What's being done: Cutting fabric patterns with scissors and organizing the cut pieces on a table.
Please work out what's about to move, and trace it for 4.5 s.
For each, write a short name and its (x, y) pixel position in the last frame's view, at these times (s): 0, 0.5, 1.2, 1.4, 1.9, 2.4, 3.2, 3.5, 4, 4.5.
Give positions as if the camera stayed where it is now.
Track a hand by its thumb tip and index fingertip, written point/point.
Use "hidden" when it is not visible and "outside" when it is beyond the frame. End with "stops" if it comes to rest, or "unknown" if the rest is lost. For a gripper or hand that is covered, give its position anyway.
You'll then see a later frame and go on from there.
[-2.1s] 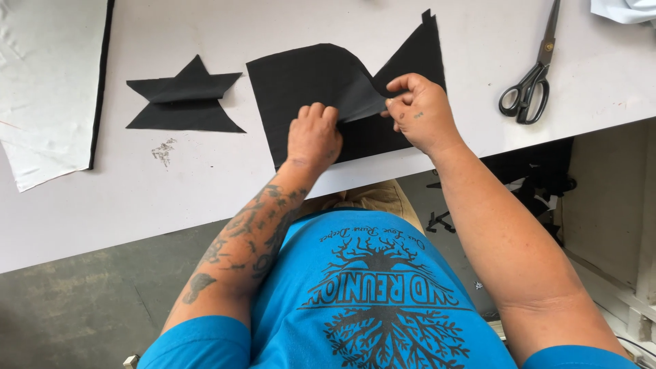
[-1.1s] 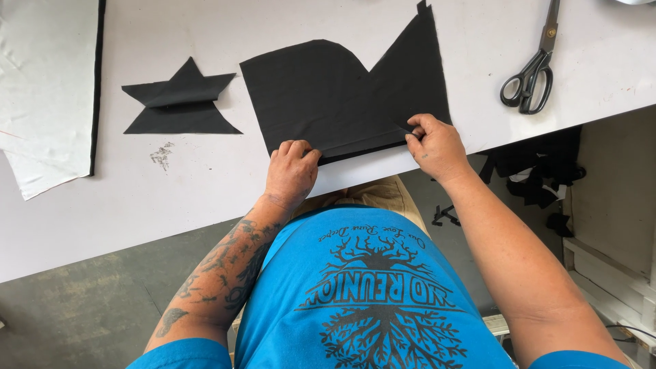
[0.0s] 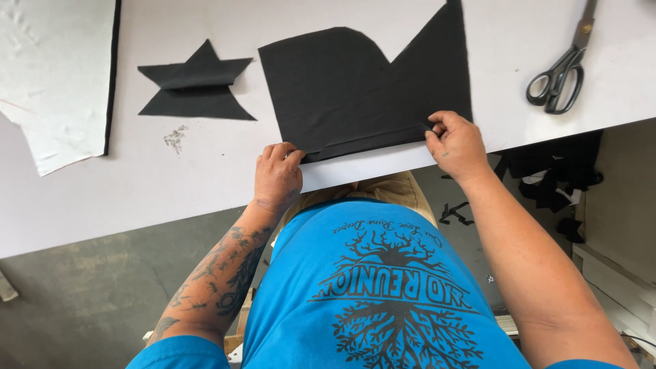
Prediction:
large black fabric piece: (367, 92) (362, 90) (364, 111) stops
black triangular fabric piece: (196, 75) (196, 75) (197, 76) (205, 75) (143, 45) (261, 61) (321, 111) (321, 104) stops
left hand: (292, 164)/(301, 156) (309, 170)/(324, 156) (145, 74)/(153, 73) (154, 67)/(142, 60) (204, 61)/(195, 80) (270, 99)/(256, 49) (285, 102)/(285, 107) (284, 87)/(281, 95) (276, 92)/(273, 94) (222, 121)/(220, 113)
right hand: (429, 135)/(431, 121) (434, 130)/(434, 118) (489, 135)/(496, 124) (514, 153)/(523, 143) (263, 104)/(264, 61) (249, 55)/(249, 57) (361, 73)/(366, 78) (366, 72)/(372, 77) (370, 69)/(377, 72) (439, 73)/(442, 70)

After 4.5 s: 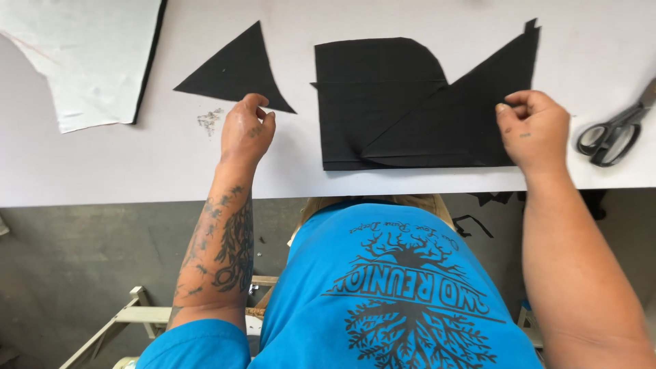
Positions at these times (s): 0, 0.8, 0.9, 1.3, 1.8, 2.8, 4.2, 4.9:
large black fabric piece: (430, 118) (426, 119) (423, 117) (417, 109) (410, 107) (411, 100) (417, 113) (440, 114)
black triangular fabric piece: (371, 111) (365, 108) (361, 108) (225, 80) stops
left hand: (267, 114)/(265, 104) (315, 91)/(305, 94) (303, 88)/(293, 89) (179, 66)/(160, 58) (384, 145)/(367, 144) (406, 154)/(405, 143) (335, 132)/(331, 133) (406, 139)/(408, 128)
right hand: (502, 106)/(505, 103) (499, 147)/(501, 143) (487, 151)/(490, 149) (491, 149)/(492, 159) (439, 97)/(440, 87) (456, 124)/(454, 121) (454, 137)/(456, 139) (583, 156)/(596, 149)

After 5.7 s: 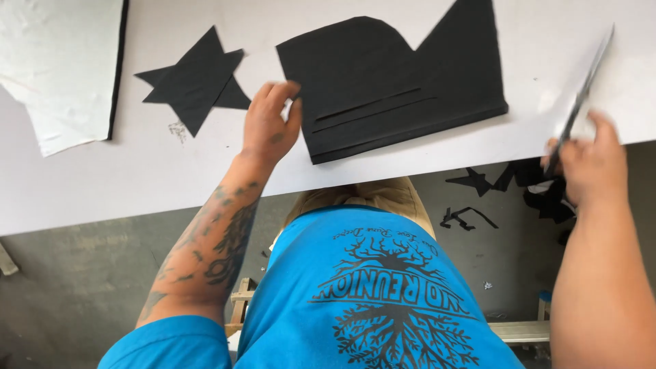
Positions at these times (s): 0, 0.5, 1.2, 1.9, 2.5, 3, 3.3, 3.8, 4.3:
large black fabric piece: (395, 87) (391, 82) (393, 82) (374, 77) (367, 85) (354, 88) (352, 87) (350, 84) (363, 76)
black tailor's scissors: (574, 113) (414, 214) (330, 196) (321, 180) (310, 196) (281, 158) (282, 153) (290, 138) (300, 116)
left hand: (296, 102)/(298, 90) (312, 177)/(307, 154) (309, 162)/(310, 159) (304, 157)/(306, 158) (264, 113)/(264, 94) (285, 139)/(303, 111) stops
right hand: (569, 144)/(591, 113) (410, 240)/(411, 218) (322, 228)/(337, 212) (313, 208)/(328, 196) (297, 225)/(313, 216) (261, 170)/(277, 175) (262, 163)/(277, 169) (271, 148)/(282, 157) (283, 129)/(291, 140)

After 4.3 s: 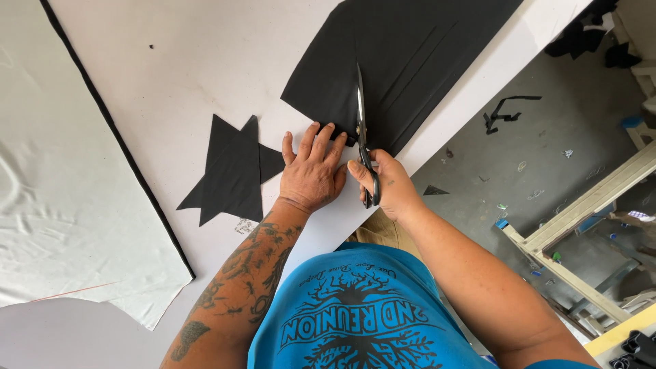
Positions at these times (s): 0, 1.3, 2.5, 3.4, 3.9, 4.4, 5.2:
large black fabric piece: (395, 56) (431, 23) (474, 27) (462, 41) (458, 31) (459, 29) (460, 18)
black tailor's scissors: (363, 138) (377, 61) (466, 198) (424, 163) (429, 159) (433, 143) (442, 109)
left hand: (344, 167)/(344, 134) (341, 165)/(334, 130) (413, 121)/(423, 78) (399, 146)/(419, 99) stops
right hand: (350, 161)/(357, 165) (357, 114)/(369, 95) (452, 225)/(455, 209) (406, 181)/(409, 181) (412, 175)/(412, 178) (415, 160)/(416, 166) (422, 124)/(423, 136)

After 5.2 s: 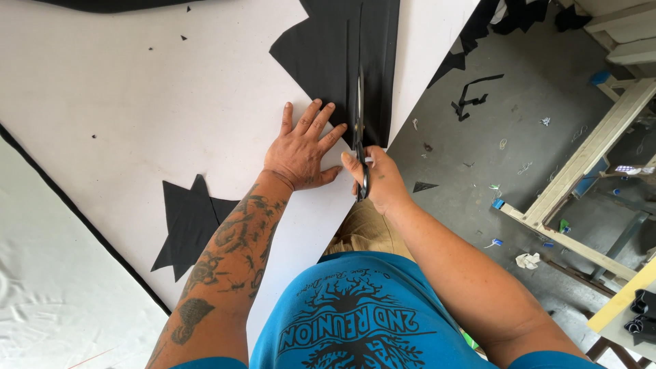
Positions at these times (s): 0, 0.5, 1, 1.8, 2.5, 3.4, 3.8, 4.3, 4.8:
large black fabric piece: (343, 56) (339, 47) (338, 38) (326, 19) outside (326, 12) (327, 10) (321, 14) (316, 11)
black tailor's scissors: (360, 133) (359, 93) (355, 74) (422, 3) outside outside outside (346, 11) (324, 23)
left hand: (337, 170)/(346, 124) (337, 171)/(345, 125) (337, 172)/(343, 126) (345, 152)/(330, 113) (375, 90)/(324, 82) (338, 85)/(296, 76) stops
right hand: (341, 152)/(353, 159) (346, 112)/(355, 125) (345, 91)/(358, 104) (439, 28)/(444, 24) outside outside (415, 0)/outside (387, 28)/(378, 7) (368, 42)/(361, 21)

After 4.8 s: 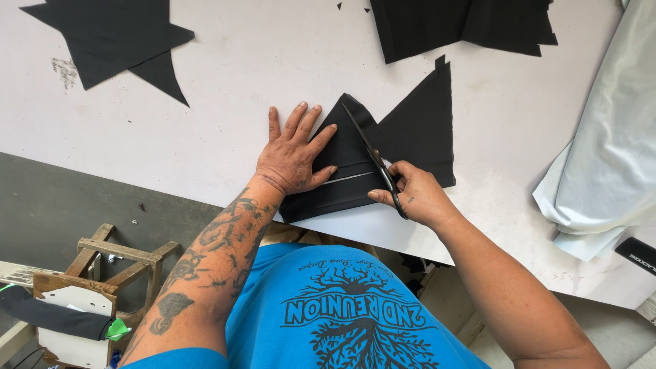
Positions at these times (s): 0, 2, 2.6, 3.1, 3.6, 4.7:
large black fabric piece: (387, 149) (253, 124) stops
black triangular fabric piece: (108, 41) (108, 41) (108, 41) (108, 41) (108, 41) (116, 26)
black tailor's scissors: (378, 162) (411, 241) (440, 202) (437, 213) stops
left hand: (333, 171)/(334, 127) (263, 147)/(271, 93) unknown
right hand: (371, 195)/(387, 180) (387, 243)/(407, 252) (405, 216)/(425, 215) (379, 223)/(405, 208) (306, 186)/(319, 156) (286, 151)/(307, 116)

